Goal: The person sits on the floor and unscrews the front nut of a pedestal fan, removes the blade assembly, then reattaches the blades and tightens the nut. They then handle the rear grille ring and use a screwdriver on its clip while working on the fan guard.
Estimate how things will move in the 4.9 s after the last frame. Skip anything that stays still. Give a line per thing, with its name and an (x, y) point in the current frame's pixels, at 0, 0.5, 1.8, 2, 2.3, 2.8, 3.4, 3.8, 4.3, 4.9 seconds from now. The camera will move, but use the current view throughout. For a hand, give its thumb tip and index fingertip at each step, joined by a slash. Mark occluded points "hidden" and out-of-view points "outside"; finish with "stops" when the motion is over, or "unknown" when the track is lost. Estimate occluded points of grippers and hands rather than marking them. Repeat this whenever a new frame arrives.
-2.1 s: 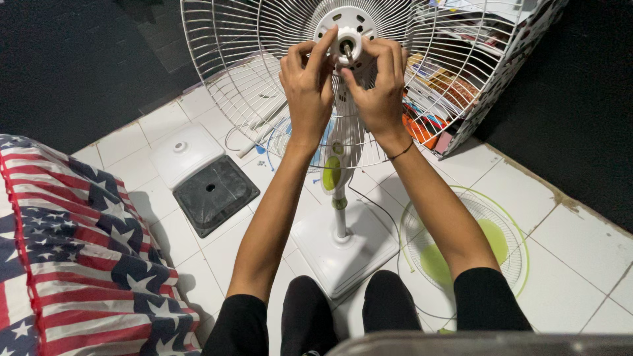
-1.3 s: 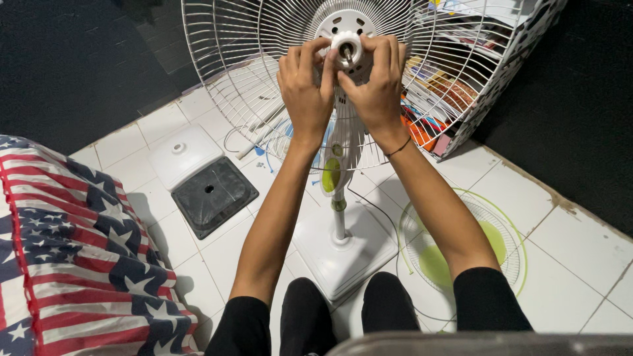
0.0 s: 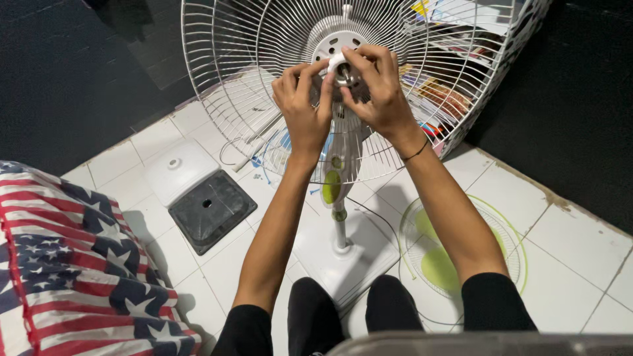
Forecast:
left hand: (332, 77)/(326, 63) (331, 76)/(323, 64) (327, 66)/(317, 65) (325, 68)/(320, 63) (328, 72)/(319, 61) (328, 72)/(318, 60) (326, 72)/(317, 60) (326, 73)/(316, 60) (326, 73)/(316, 62) (316, 74)/(313, 60)
right hand: (344, 91)/(345, 48) (343, 91)/(348, 46) (340, 93)/(367, 43) (340, 92)/(348, 48) (335, 90)/(358, 60) (337, 101)/(353, 49) (343, 99)/(357, 48) (351, 94)/(359, 70) (348, 94)/(358, 61) (324, 84)/(357, 55)

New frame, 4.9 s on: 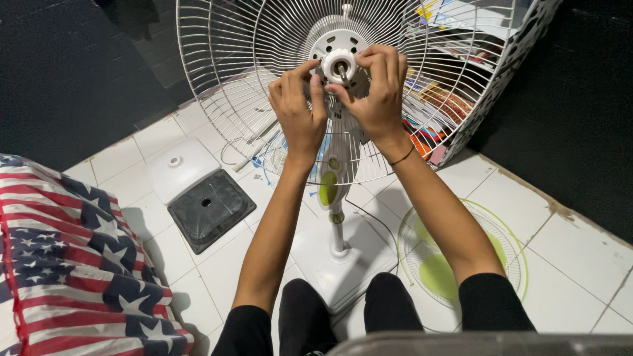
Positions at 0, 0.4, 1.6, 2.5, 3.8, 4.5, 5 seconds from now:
left hand: (318, 78)/(315, 65) (318, 79)/(317, 61) (315, 90)/(319, 61) (329, 90)/(319, 55) (325, 89)/(318, 63) (326, 90)/(317, 63) (332, 91)/(319, 63)
right hand: (325, 88)/(359, 60) (344, 93)/(352, 44) (350, 90)/(361, 50) (353, 88)/(351, 52) (332, 87)/(360, 60) (342, 95)/(356, 47) (338, 86)/(360, 56)

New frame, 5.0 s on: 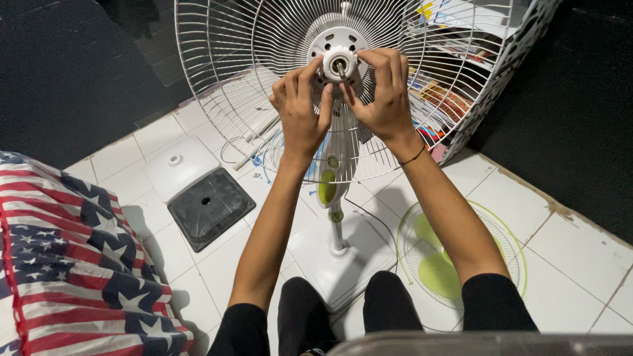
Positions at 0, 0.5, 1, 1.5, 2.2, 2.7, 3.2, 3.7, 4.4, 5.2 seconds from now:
left hand: (332, 89)/(319, 60) (327, 95)/(318, 59) (334, 91)/(317, 60) (335, 90)/(318, 62) (322, 96)/(316, 59) (320, 97)/(316, 58) (322, 95)/(317, 59) (322, 97)/(318, 61) (319, 98)/(313, 59) (336, 85)/(314, 56)
right hand: (338, 83)/(360, 53) (325, 88)/(357, 52) (345, 91)/(358, 54) (342, 88)/(348, 48) (335, 90)/(349, 44) (329, 91)/(355, 46) (341, 88)/(356, 48) (341, 92)/(354, 44) (340, 83)/(347, 40) (354, 79)/(349, 43)

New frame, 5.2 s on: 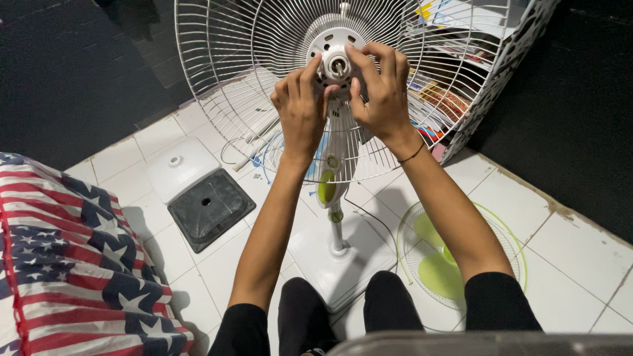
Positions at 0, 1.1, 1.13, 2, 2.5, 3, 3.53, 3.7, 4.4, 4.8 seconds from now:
left hand: (338, 88)/(316, 59) (321, 76)/(319, 49) (321, 75)/(319, 50) (323, 86)/(296, 44) (322, 87)/(297, 45) (323, 86)/(297, 45) (320, 85)/(296, 45) (319, 85)/(296, 45) (326, 90)/(300, 47) (332, 92)/(309, 49)
right hand: (355, 82)/(351, 46) (345, 83)/(355, 56) (345, 83)/(355, 56) (331, 89)/(352, 43) (325, 79)/(346, 45) (325, 83)/(335, 43) (315, 69)/(347, 53) (316, 75)/(344, 47) (319, 72)/(334, 41) (331, 81)/(331, 40)

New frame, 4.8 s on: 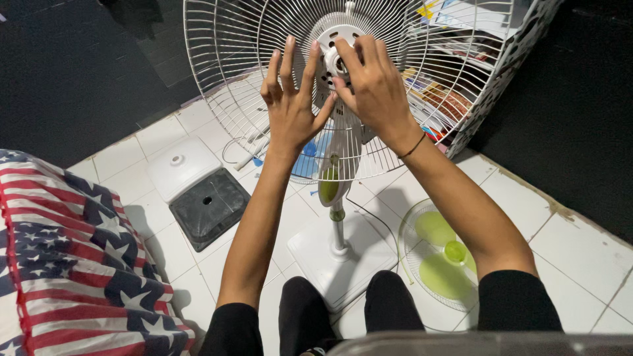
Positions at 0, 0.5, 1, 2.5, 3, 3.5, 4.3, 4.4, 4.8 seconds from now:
white plastic lock nut: (339, 62) (338, 60) (337, 60) (337, 58) (337, 59) (331, 47) stops
left hand: (337, 92)/(315, 49) (337, 99)/(314, 48) (344, 100)/(313, 49) (351, 103)/(313, 51) (353, 102)/(312, 52) (350, 118)/(313, 63) (406, 231)/(403, 219) (410, 236)/(410, 224) (417, 246)/(417, 241)
right hand: (337, 81)/(338, 40) (328, 73)/(345, 44) (335, 78)/(333, 38) (335, 78)/(349, 41) (331, 76)/(352, 47) (335, 103)/(363, 58) (494, 231)/(499, 227) (500, 240)/(504, 237) (492, 242)/(494, 241)

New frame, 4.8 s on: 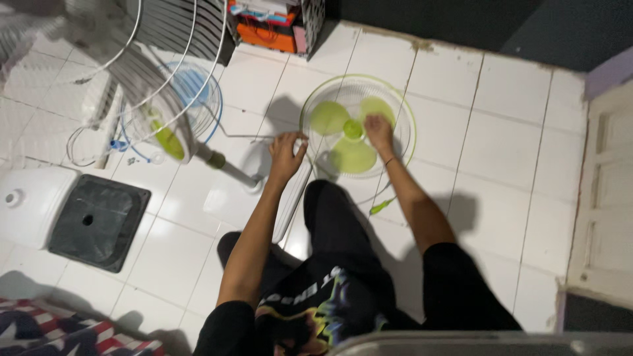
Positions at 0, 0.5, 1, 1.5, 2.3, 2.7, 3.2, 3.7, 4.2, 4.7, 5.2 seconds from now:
green three-blade fan propeller: (353, 130) (350, 119) (350, 113) (350, 68) (332, 9) (319, 13) (287, 52) (305, 57) (299, 31) (273, 35) (275, 6)
left hand: (307, 144)/(305, 139) (308, 140)/(307, 136) (305, 138)/(306, 136) (303, 119)/(296, 110) (288, 123)/(303, 90) (257, 138)/(251, 107) (252, 181)/(231, 167) (189, 230)/(170, 172) outside outside outside
right hand: (357, 104)/(358, 103) (348, 118)/(377, 113) (353, 113)/(356, 106) (361, 117)/(361, 114) (341, 122)/(343, 103) (336, 105)/(356, 75) (269, 101)/(262, 72) (280, 103)/(276, 64) (259, 97)/(270, 37) (239, 83)/(239, 39) (224, 56)/(225, 20)

